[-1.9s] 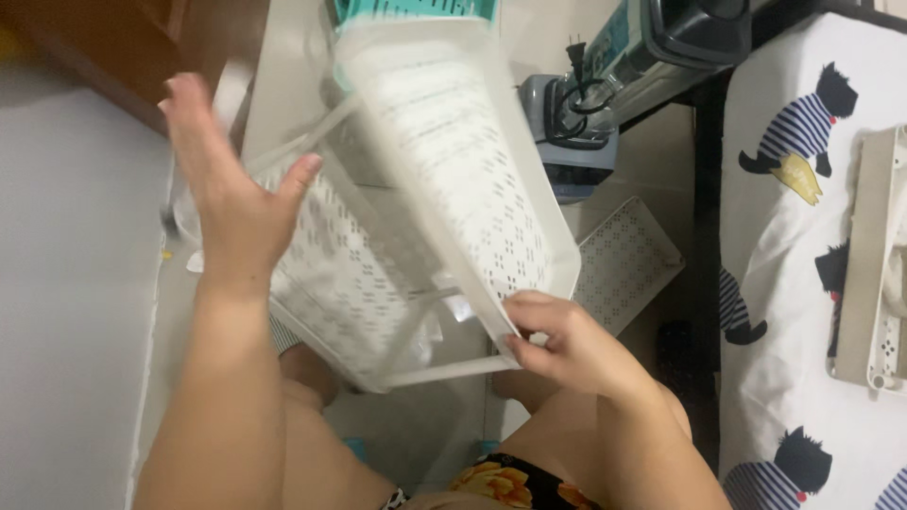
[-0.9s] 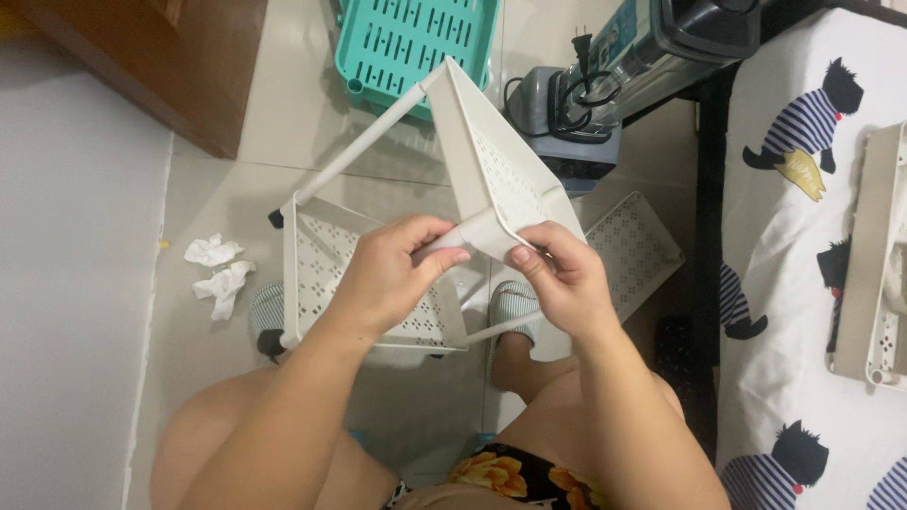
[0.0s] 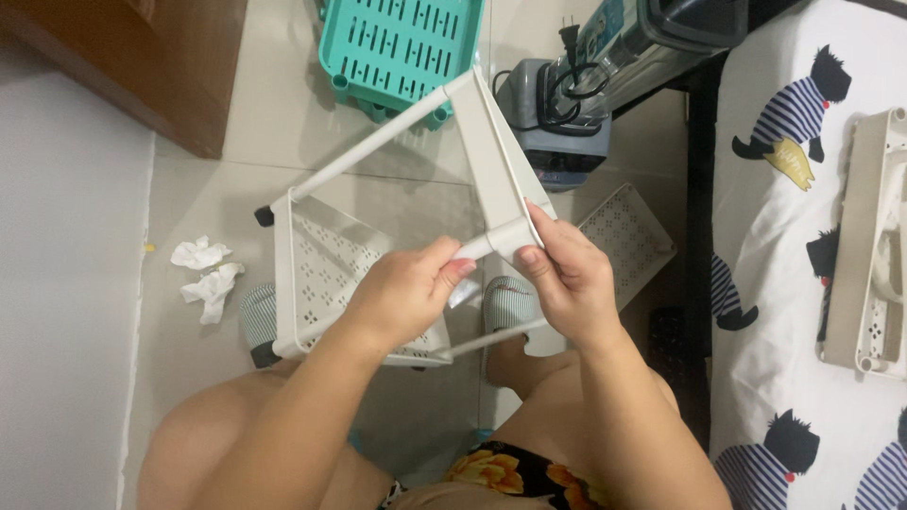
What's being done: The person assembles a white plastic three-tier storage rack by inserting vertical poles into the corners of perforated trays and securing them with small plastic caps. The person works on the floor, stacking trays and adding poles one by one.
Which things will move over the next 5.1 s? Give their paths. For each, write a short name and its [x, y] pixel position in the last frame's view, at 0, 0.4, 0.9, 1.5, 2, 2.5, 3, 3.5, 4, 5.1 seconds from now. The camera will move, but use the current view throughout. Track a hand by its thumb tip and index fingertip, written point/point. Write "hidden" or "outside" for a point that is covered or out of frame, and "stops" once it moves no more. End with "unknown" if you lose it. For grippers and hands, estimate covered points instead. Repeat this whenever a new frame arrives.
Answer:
white two-tier rack: [418, 227] [415, 223] [446, 228] [428, 259] [425, 255] [446, 246] [404, 260] [429, 227] [416, 215] [399, 234]
left hand: [472, 263]/[454, 266] [496, 306]/[474, 298] [436, 196]/[428, 153] [468, 229]/[464, 213] [471, 237]/[467, 221] [457, 247]/[437, 241] [308, 183]/[309, 210] [238, 150]/[276, 165] [299, 203]/[286, 208] [281, 210]/[250, 175]
right hand: [518, 249]/[525, 205] [534, 240]/[529, 214] [522, 267]/[514, 252] [523, 242]/[513, 242] [504, 254]/[502, 257] [508, 255]/[524, 268] [609, 216]/[634, 188] [590, 203]/[587, 204] [545, 216]/[544, 229] [543, 234]/[542, 244]

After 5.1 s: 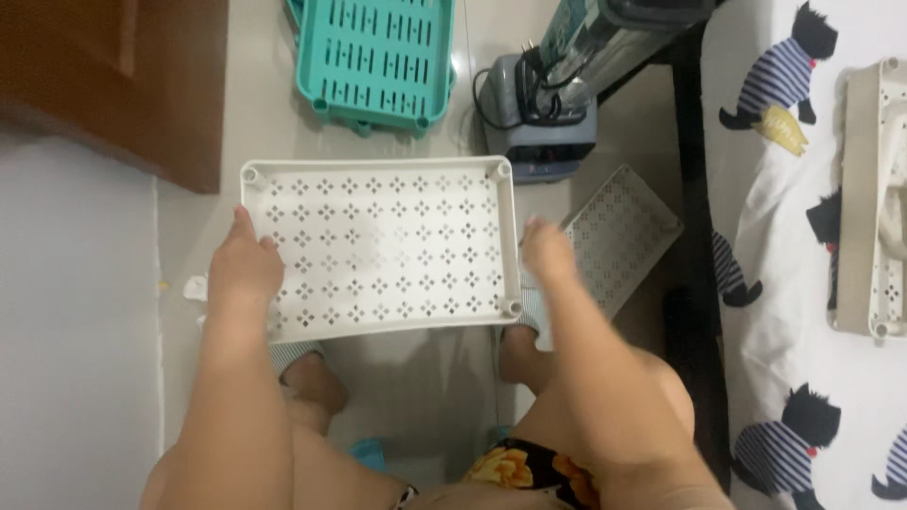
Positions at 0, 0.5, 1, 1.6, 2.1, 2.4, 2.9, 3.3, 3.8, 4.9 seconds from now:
white two-tier rack: [380, 246] [378, 239] [424, 243] [424, 243] [391, 251] [383, 260] [386, 252] [389, 247] [398, 253] [415, 238]
white plastic pole: hidden hidden hidden outside [648, 106] [652, 152] [620, 148] [592, 148] [575, 133] [574, 111]
left hand: [261, 238]/[228, 209] [243, 262]/[240, 267] [269, 226]/[198, 167] [391, 284]/[371, 242] [404, 320]/[401, 310] [383, 332]/[387, 331] [385, 328]/[389, 328] [392, 322]/[393, 325] [401, 320]/[395, 317] [441, 291]/[435, 242]
right hand: [525, 227]/[528, 237] [514, 256]/[519, 259] [794, 225]/[818, 202] [880, 253]/[875, 246] [561, 180]/[574, 167] [553, 171]/[565, 161] [535, 178]/[546, 170] [528, 183]/[540, 171] [551, 180]/[586, 147] [880, 199]/[866, 213]

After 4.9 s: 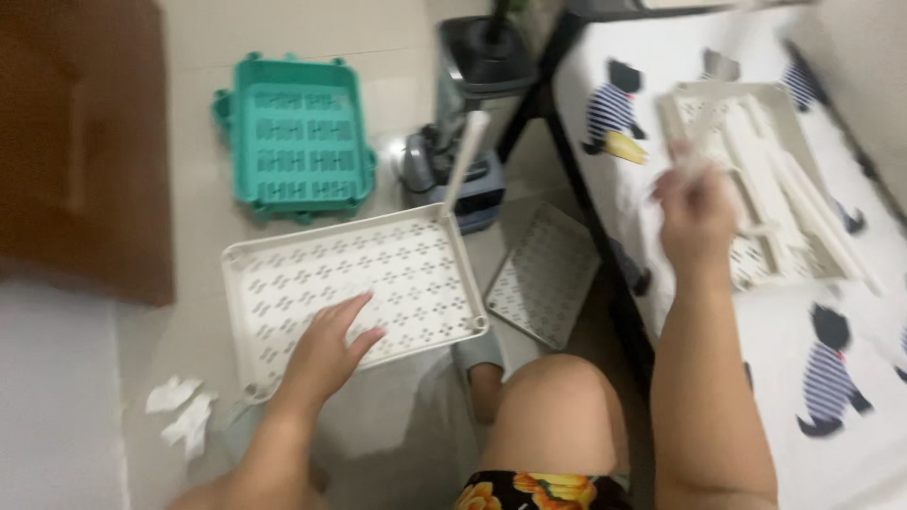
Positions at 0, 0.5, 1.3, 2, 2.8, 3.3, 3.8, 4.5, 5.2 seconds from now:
white two-tier rack: [354, 297] [354, 297] [349, 305] [354, 324] [356, 321] [344, 327] [347, 309] [341, 328] [343, 312]
white plastic pole: [716, 92] [201, 296] [160, 289] [148, 268] [142, 276] [128, 263] [147, 248] [181, 238] [181, 238]
left hand: [380, 335]/[367, 296] [226, 302]/[225, 288] [177, 283]/[167, 271] [172, 278]/[152, 280] [174, 283]/[151, 287] [171, 277]/[155, 276] [199, 274]/[146, 252] [217, 335]/[180, 336] [221, 337]/[208, 358]
right hand: [666, 175]/[664, 186] [363, 331]/[357, 288] [465, 282]/[458, 241] [466, 280]/[452, 244] [465, 281]/[458, 245] [467, 286]/[456, 249] [437, 207]/[464, 152] [505, 184]/[542, 140] [770, 239]/[781, 228]

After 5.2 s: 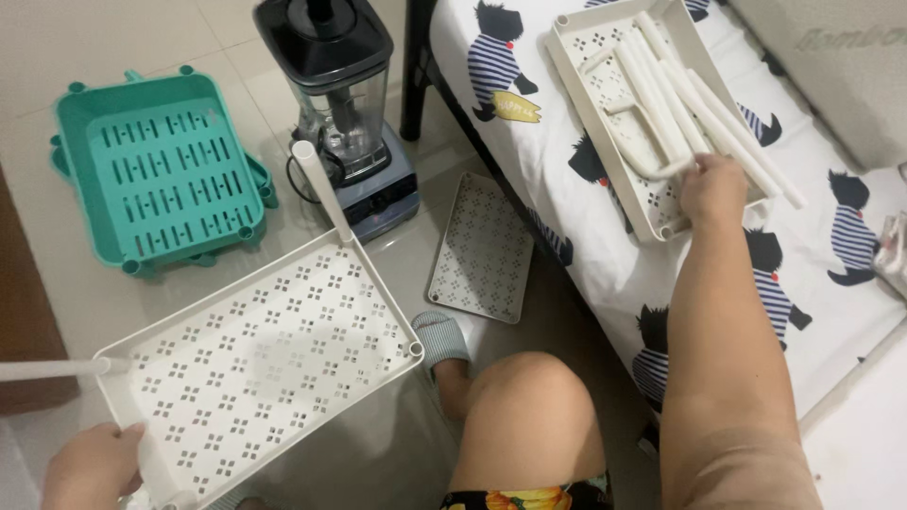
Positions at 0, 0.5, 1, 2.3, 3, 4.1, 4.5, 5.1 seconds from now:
white plastic pole: [683, 113] [674, 112] [331, 135] outside outside outside [106, 509] outside
left hand: [135, 429]/[128, 454] [128, 422]/[89, 427] [180, 416]/[142, 382] outside outside outside/[129, 503] [139, 509]/[139, 491] [15, 500]/outside
right hand: [693, 172]/[703, 156] [690, 178]/[704, 171] [372, 313]/[370, 300] [329, 423]/[315, 427] [316, 417]/[308, 420] [316, 414]/[310, 417] [315, 420]/[310, 415] [416, 330]/[419, 316]

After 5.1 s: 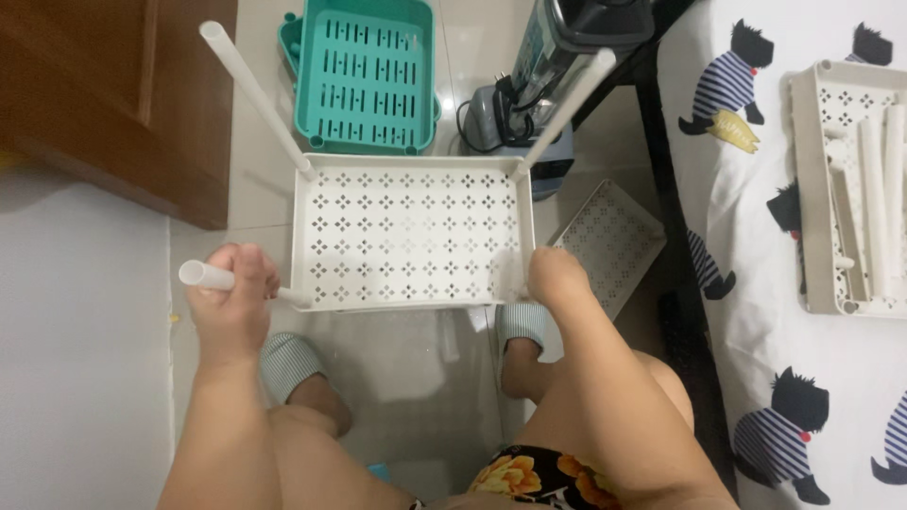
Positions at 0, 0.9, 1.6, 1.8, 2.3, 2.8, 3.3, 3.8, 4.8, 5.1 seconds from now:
white two-tier rack: [412, 234] [445, 236] [445, 236] [428, 224] [413, 226] [403, 227] [402, 224] [394, 221] [367, 218] [377, 216]
white plastic pole: [241, 285] [258, 296] [218, 293] stops
white plastic pole: hidden outside outside [752, 187] [614, 206] [613, 222] [593, 257] [582, 244] [555, 229] [550, 230]
left hand: [253, 248]/[262, 279] [393, 301]/[390, 298] [409, 273]/[403, 234] [396, 308]/[392, 287] [383, 303]/[372, 301] [380, 303]/[369, 302] [378, 304]/[366, 301] [377, 299]/[364, 294] [348, 297]/[342, 296] [384, 301]/[379, 273]
right hand: [534, 281]/[540, 271] [866, 257]/[895, 238] [819, 212]/[837, 190] [606, 229]/[617, 212] [546, 269]/[555, 255] [542, 272]/[555, 263] [534, 276]/[550, 270] [532, 263]/[549, 246] [513, 255]/[523, 242] [608, 244]/[623, 208]

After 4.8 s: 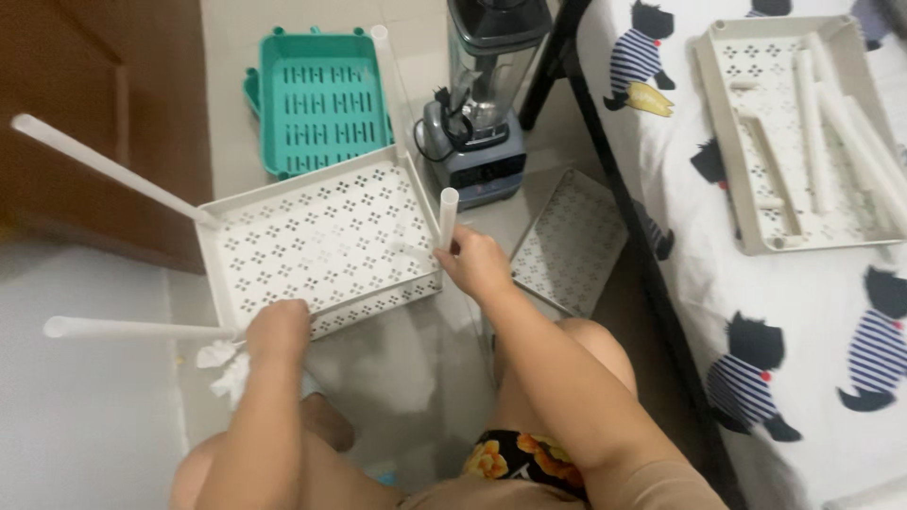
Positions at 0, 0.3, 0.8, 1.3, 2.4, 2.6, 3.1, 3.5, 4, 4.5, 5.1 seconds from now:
white two-tier rack: [320, 246] [328, 242] [315, 251] [326, 248] [360, 285] stops
white perforated tray: [570, 244] [570, 244] [562, 238] [553, 243] outside outside [276, 246] [269, 233] [265, 227] [284, 234] [329, 301]
white plastic pole: [448, 221] [441, 222] [441, 222] [441, 222] hidden hidden hidden [481, 224] [468, 220] [469, 231] [457, 241]
left hand: [301, 320]/[297, 320] [331, 317]/[324, 293] [339, 307]/[338, 301] [345, 301]/[344, 294] [298, 480]/[172, 349] [211, 439]/[82, 358] [70, 348]/[83, 304] [61, 305]/[87, 269] [63, 291]/[63, 250] [106, 277]/[22, 229] [419, 302]/[402, 228]
right hand: [434, 253]/[444, 240] [524, 227]/[538, 192] [548, 326]/[549, 308] [540, 309]/[539, 308] outside outside [503, 227]/[503, 190] [494, 237]/[486, 199] [475, 235]/[470, 206] [476, 240]/[472, 202] [469, 254]/[460, 230]

